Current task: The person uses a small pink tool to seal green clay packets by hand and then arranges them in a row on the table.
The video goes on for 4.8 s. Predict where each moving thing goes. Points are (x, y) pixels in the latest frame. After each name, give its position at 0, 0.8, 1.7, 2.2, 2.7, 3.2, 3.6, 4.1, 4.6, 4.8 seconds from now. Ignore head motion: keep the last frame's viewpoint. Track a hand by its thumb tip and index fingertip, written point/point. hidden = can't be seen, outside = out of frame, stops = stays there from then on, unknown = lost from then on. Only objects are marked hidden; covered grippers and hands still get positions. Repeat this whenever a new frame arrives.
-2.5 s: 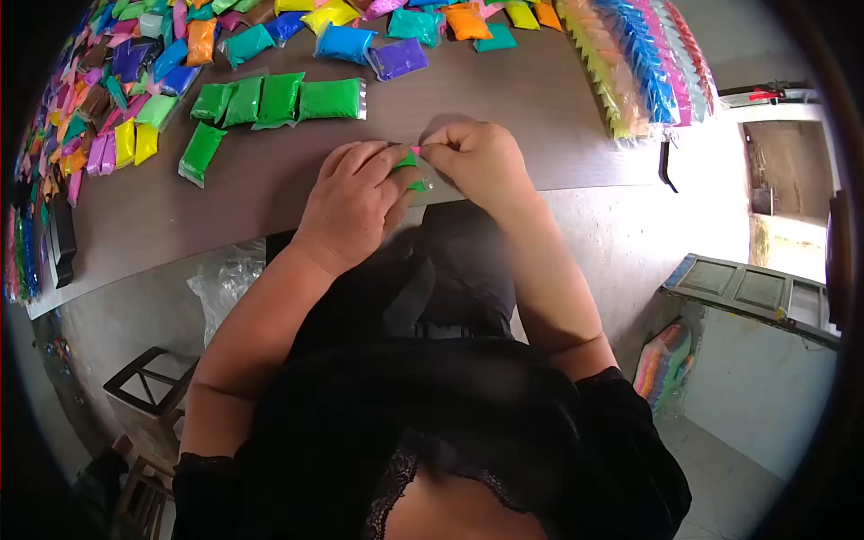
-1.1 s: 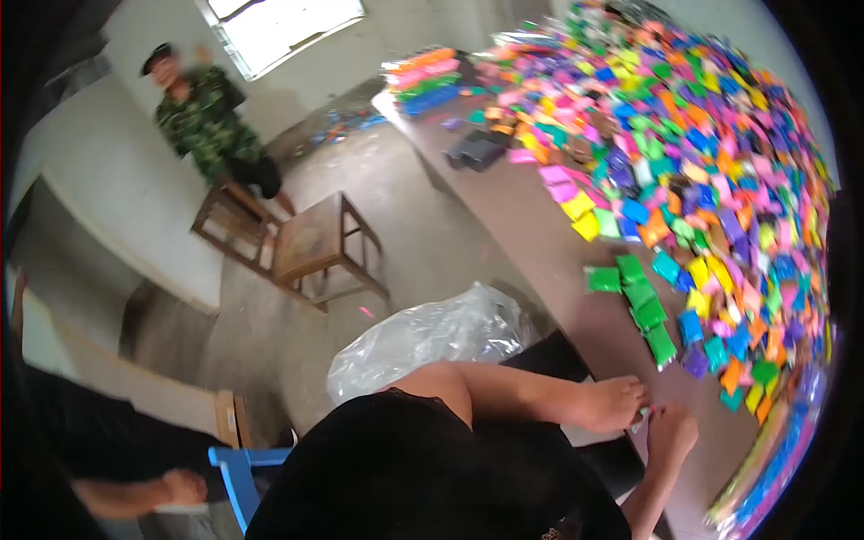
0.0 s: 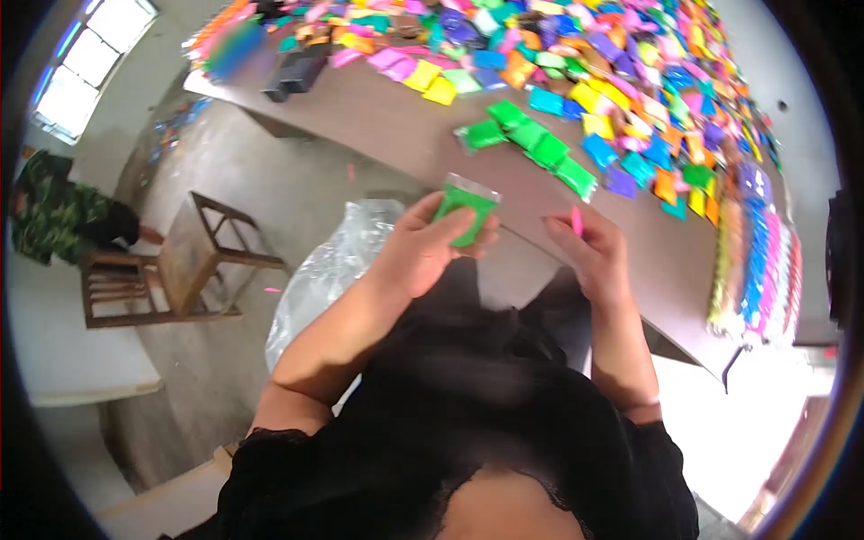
green clay packet: (466, 213) (534, 192) (532, 174) (532, 176) (530, 189) (535, 196) (535, 204) (534, 201) (531, 197) (526, 195)
small pink tool: (576, 221) (583, 182) (532, 192) (556, 172) (554, 177) (554, 180) (554, 183) (554, 186) (579, 187) (589, 188)
left hand: (462, 212)/(478, 200) (527, 200)/(548, 177) (516, 189)/(512, 191) (509, 168)/(510, 173) (502, 181)/(504, 172) (511, 181)/(510, 181) (514, 190)/(510, 187) (513, 189)/(512, 187) (515, 192)/(516, 202) (508, 191)/(510, 194)
right hand: (546, 227)/(546, 221) (567, 195)/(554, 200) (526, 205)/(530, 194) (547, 176)/(531, 160) (534, 193)/(519, 182) (541, 200)/(530, 185) (538, 201)/(533, 192) (539, 197)/(534, 190) stops

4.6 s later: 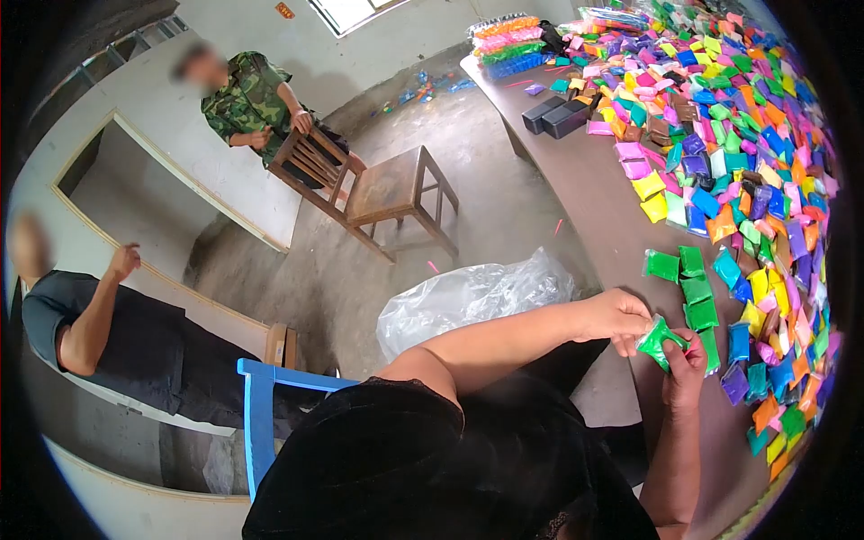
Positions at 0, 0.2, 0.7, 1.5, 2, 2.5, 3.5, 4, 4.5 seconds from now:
green clay packet: (660, 342) (659, 337) (698, 372) (709, 436) (683, 435) stops
small pink tool: (699, 360) (705, 366) (721, 382) (684, 500) (676, 478) (703, 444) (681, 453) stops
left hand: (651, 328)/(647, 337) (647, 324)/(648, 328) (688, 352)/(700, 335) (700, 457)/(721, 437) (665, 439)/(684, 440) stops
right hand: (666, 344)/(670, 335) (664, 345)/(669, 333) (699, 382)/(699, 374) (677, 502)/(678, 496) (666, 489)/(675, 486) (694, 454)/(695, 451) (677, 466)/(681, 462) stops

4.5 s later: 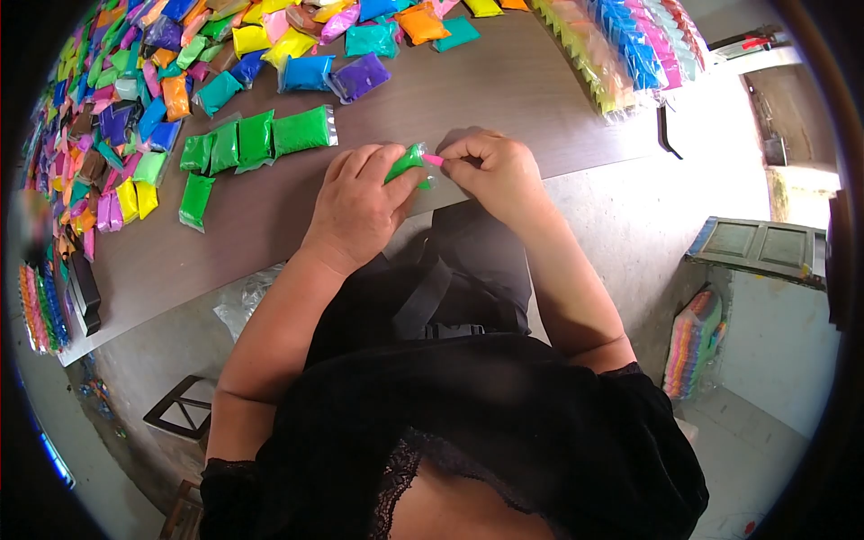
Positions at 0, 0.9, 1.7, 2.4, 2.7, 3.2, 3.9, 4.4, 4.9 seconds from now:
green clay packet: (405, 166) (407, 165) (409, 166) (407, 166) (412, 170) (396, 160) (396, 215) (381, 172) (381, 166)
small pink tool: (433, 159) (433, 150) (433, 149) (425, 150) (438, 147) (462, 140) (437, 189) (467, 148) (407, 134)
left hand: (409, 193)/(421, 173) (417, 191)/(422, 169) (417, 190)/(421, 170) (416, 194)/(416, 176) (415, 196)/(420, 177) (368, 186)/(380, 168) (401, 248)/(397, 224) (396, 205)/(389, 160) (394, 194)/(394, 177)
right hand: (452, 163)/(448, 158) (448, 150)/(451, 144) (447, 151)/(451, 146) (439, 148)/(443, 148) (429, 145)/(430, 139) (429, 163)/(432, 142) (414, 204)/(440, 192) (477, 157)/(475, 147) (416, 142)/(417, 137)

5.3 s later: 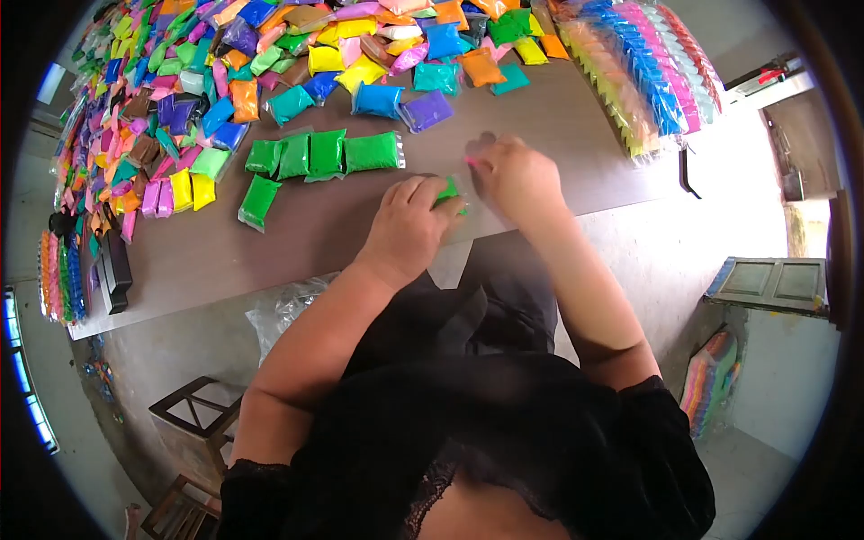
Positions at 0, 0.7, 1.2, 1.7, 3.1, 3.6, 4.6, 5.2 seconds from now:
green clay packet: (447, 197) (455, 205) (460, 205) (471, 225) (454, 250) (460, 255) (472, 204) (471, 204)
small pink tool: (473, 162) (515, 176) (508, 187) (521, 198) (495, 220) (498, 225) (490, 174) (504, 180)
left hand: (455, 216)/(457, 202) (466, 204)/(474, 195) (449, 215)/(467, 181) (484, 252)/(489, 203) (460, 249)/(460, 190) (467, 257)/(463, 193) (467, 206)/(468, 190) (473, 227)/(478, 211)
right hand: (481, 171)/(480, 165) (486, 185)/(488, 179) (489, 199)/(484, 214) (493, 217)/(488, 218) (473, 229)/(472, 221) (480, 240)/(484, 234) (494, 182)/(507, 176) (507, 191)/(510, 181)

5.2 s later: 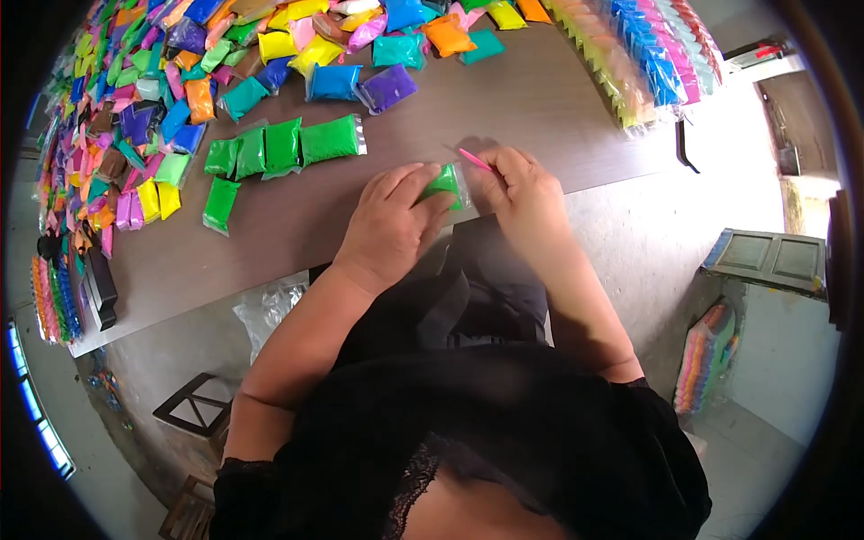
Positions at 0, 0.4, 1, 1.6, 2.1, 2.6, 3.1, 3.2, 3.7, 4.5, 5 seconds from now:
small pink tool: (477, 161) (490, 144) (470, 171) (461, 169) (455, 166) (456, 165) (451, 162) (451, 162) (463, 168) (515, 187) (489, 187)
right hand: (480, 173)/(483, 161) (493, 156)/(497, 154) (484, 176)/(484, 173) (475, 172)/(477, 171) (466, 169)/(472, 170) (460, 170)/(478, 175) (458, 167)/(473, 170) (459, 169)/(475, 172) (474, 175)/(478, 174) (528, 190)/(536, 192) (501, 189)/(506, 190)

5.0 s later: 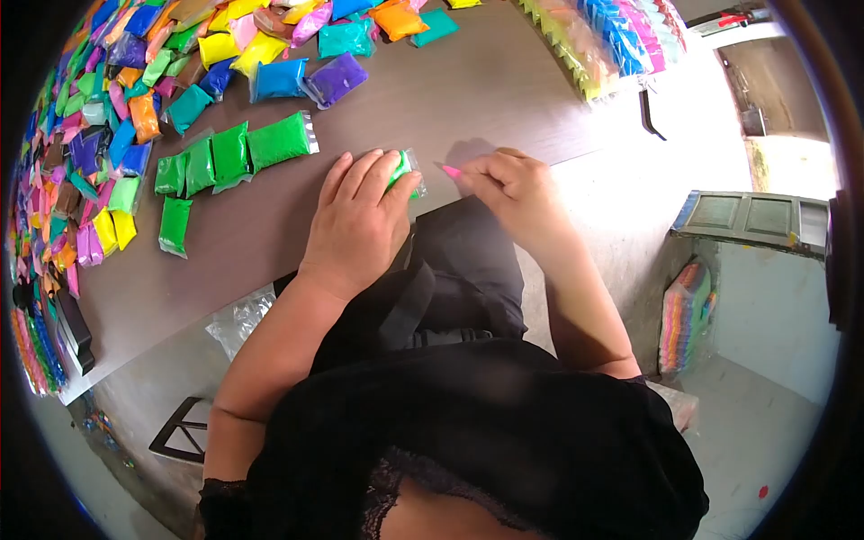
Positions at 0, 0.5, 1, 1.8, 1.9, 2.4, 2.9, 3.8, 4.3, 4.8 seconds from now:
small pink tool: (452, 173) (419, 156) (412, 155) (412, 150) (414, 151) (415, 175) (423, 155) (418, 182) (419, 186) hidden
left hand: (400, 206)/(411, 176) (399, 207)/(409, 177) (399, 206)/(409, 177) (396, 207)/(408, 177) (396, 207)/(409, 177) (385, 208)/(397, 191) stops
right hand: (465, 174)/(471, 175) (435, 159)/(435, 157) (424, 157)/(429, 153) (431, 150)/(428, 142) (432, 152)/(430, 147) (434, 166)/(425, 167) (440, 156)/(437, 152) (438, 171)/(429, 172) (440, 172)/(431, 173) (438, 179)/(426, 187)

